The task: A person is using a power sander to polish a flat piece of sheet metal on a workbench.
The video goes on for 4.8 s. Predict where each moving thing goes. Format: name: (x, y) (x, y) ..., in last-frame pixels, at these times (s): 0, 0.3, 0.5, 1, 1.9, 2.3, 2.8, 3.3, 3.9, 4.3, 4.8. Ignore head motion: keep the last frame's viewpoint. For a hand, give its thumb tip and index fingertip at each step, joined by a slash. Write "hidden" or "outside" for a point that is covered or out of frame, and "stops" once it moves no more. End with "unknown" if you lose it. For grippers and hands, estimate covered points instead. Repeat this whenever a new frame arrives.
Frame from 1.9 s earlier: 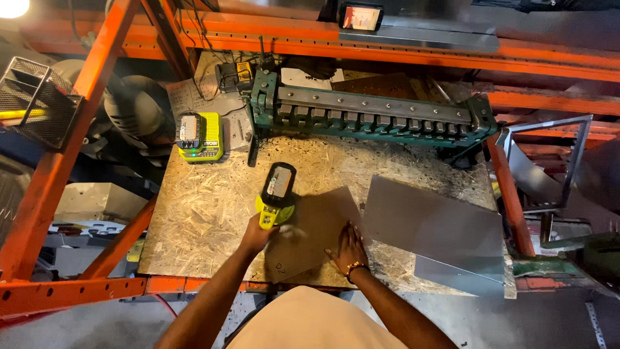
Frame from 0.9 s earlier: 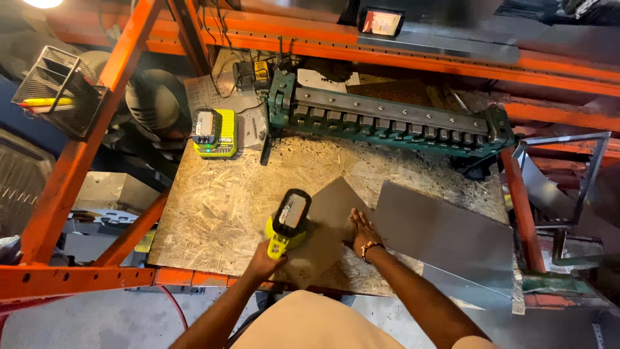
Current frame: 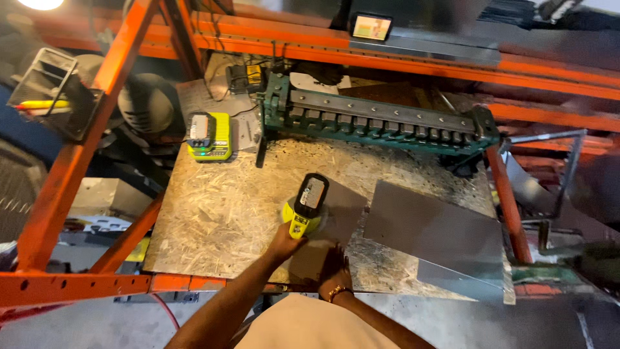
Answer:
yellow-green cordless sander: (306, 207) (314, 199) (323, 195) (336, 185) (329, 194) (308, 205) (304, 217) (343, 217) (348, 226) (341, 219) (313, 202)
small rectangular metal sheet: (326, 233) (322, 231) (321, 232) (335, 239) (334, 236) (324, 239) (310, 242) (306, 243) stops
left hand: (308, 238)/(309, 232) (313, 228)/(315, 221) (322, 223)/(324, 216) (338, 213)/(336, 205) (327, 221)/(330, 211) (306, 235)/(305, 226) (307, 249)/(306, 242) (340, 245)/(341, 237) (339, 255)/(344, 245) (335, 245)/(338, 238) (312, 233)/(312, 224)
right hand: (315, 276)/(332, 245) (321, 282)/(337, 246) (330, 278)/(340, 245) (363, 275)/(364, 250) (323, 276)/(338, 249) (326, 275)/(331, 249) (321, 280)/(319, 254) (317, 282)/(313, 264) (308, 283)/(310, 266) (306, 284)/(309, 263) (311, 281)/(307, 258)

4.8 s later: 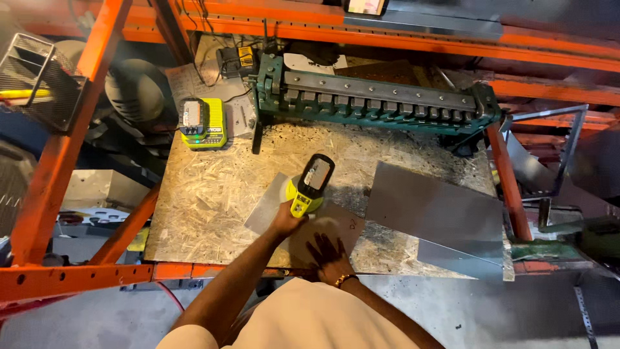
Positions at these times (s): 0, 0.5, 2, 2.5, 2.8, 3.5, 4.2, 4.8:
yellow-green cordless sander: (309, 187) (280, 176) (263, 193) (292, 207) (300, 196) (276, 178) (302, 191) (316, 188)
small rectangular metal sheet: (304, 224) (306, 224) (304, 214) (299, 211) (300, 209) (301, 211) (300, 208) (299, 207)
left hand: (309, 218)/(309, 210) (290, 208)/(285, 201) (273, 224)/(268, 217) (295, 243)/(293, 234) (302, 230)/(301, 222) (290, 208)/(284, 199) (304, 224)/(303, 214) (317, 220)/(315, 212)
right hand: (309, 266)/(305, 243) (309, 261)/(306, 241) (312, 256)/(328, 218) (301, 250)/(321, 215) (300, 251)/(321, 218) (301, 250)/(321, 215) (298, 249)/(326, 212) (313, 250)/(334, 209)

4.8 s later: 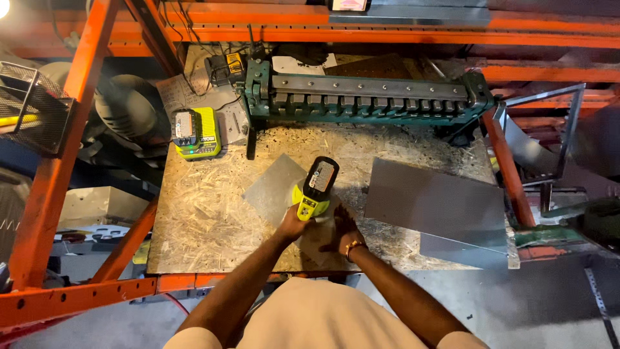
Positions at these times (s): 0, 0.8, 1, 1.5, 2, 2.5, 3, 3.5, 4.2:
yellow-green cordless sander: (315, 190) (280, 191) (267, 178) (296, 213) (316, 242) (304, 221) (305, 190) (288, 202) (288, 202)
left hand: (318, 222)/(316, 214) (290, 225)/(286, 216) (283, 205)/(276, 200) (298, 249)/(298, 241) (311, 274)/(314, 262) (305, 259)/(307, 245) (312, 222)/(309, 214) (295, 236)/(291, 227) (298, 233)/(293, 227)
right hand: (317, 252)/(335, 209) (320, 251)/(339, 212) (319, 252)/(339, 212) (316, 248)/(337, 209) (330, 229)/(335, 205) (335, 232)/(332, 206) (323, 240)/(334, 209) (318, 242)/(336, 207) (322, 245)/(330, 239)

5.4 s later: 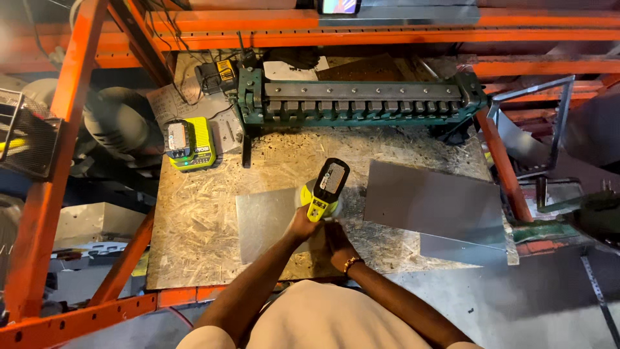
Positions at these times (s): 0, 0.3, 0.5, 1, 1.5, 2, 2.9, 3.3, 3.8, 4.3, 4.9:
yellow-green cordless sander: (325, 191) (305, 185) (294, 196) (263, 195) (276, 214) (291, 207) (220, 233) (195, 230) (203, 246) (232, 243) (254, 226)
small rectangular metal sheet: (290, 222) (290, 222) (291, 219) (291, 218) (293, 219) (289, 221) (307, 248) (312, 224) (327, 196) (306, 209) (296, 240)
left hand: (325, 218)/(325, 211) (314, 214)/(309, 208) (303, 220)/(295, 217) (269, 211)/(267, 221) (273, 233)/(271, 224) (284, 227)/(283, 223) (213, 261)/(220, 254) (187, 279)/(198, 261) (200, 298)/(210, 280) (231, 288)/(235, 276) (249, 260)/(252, 249)
right hand: (327, 247)/(324, 226) (321, 243)/(324, 223) (318, 243)/(325, 222) (316, 246)/(328, 231) (312, 244)/(327, 218) (311, 256)/(325, 221) (342, 289)/(329, 271) (362, 230)/(356, 234) (360, 186)/(364, 175) (326, 180)/(321, 159) (306, 255)/(303, 223)

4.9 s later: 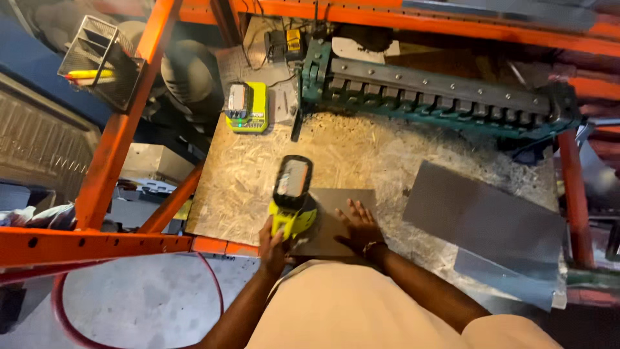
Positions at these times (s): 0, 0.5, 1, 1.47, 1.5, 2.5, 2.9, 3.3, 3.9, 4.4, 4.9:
yellow-green cordless sander: (292, 199) (305, 210) (306, 212) (296, 212) (294, 212) (323, 226) (332, 214) (333, 216) (301, 213) (308, 195) (331, 213)
left hand: (281, 229)/(285, 220) (301, 238)/(298, 222) (301, 241)/(306, 227) (299, 237)/(300, 238) (301, 236)/(299, 237) (330, 254)/(324, 254) (339, 242)/(334, 241) (341, 245)/(335, 241) (316, 240)/(307, 242) (322, 220)/(315, 221) (341, 244)/(334, 239)
right hand: (334, 238)/(337, 208) (337, 236)/(352, 200) (350, 251)/(353, 203) (351, 248)/(354, 202) (353, 248)/(354, 203) (350, 250)/(359, 203) (348, 252)/(364, 203) (349, 252)/(365, 203) (356, 253)/(365, 205) (357, 252)/(367, 205) (364, 255)/(368, 203)

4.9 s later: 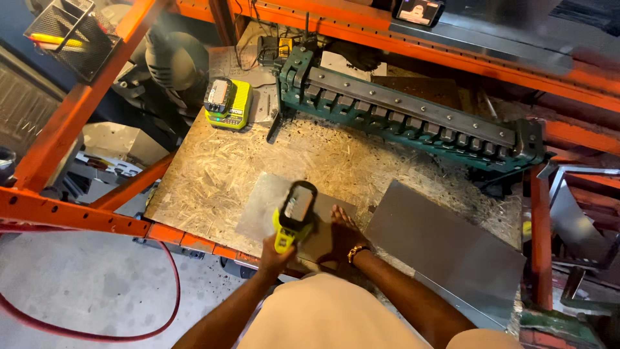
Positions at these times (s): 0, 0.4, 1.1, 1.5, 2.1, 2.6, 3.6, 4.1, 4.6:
yellow-green cordless sander: (294, 217) (309, 223) (274, 210) (254, 209) (289, 195) (325, 225) (280, 202) (262, 209) (266, 186)
left hand: (298, 249)/(292, 244) (311, 255)/(306, 250) (286, 240)/(278, 238) (267, 239)/(260, 237) (298, 226)/(292, 224) (323, 255)/(320, 250) (287, 231)/(282, 231) (270, 239)/(265, 239) (277, 214)/(270, 214)

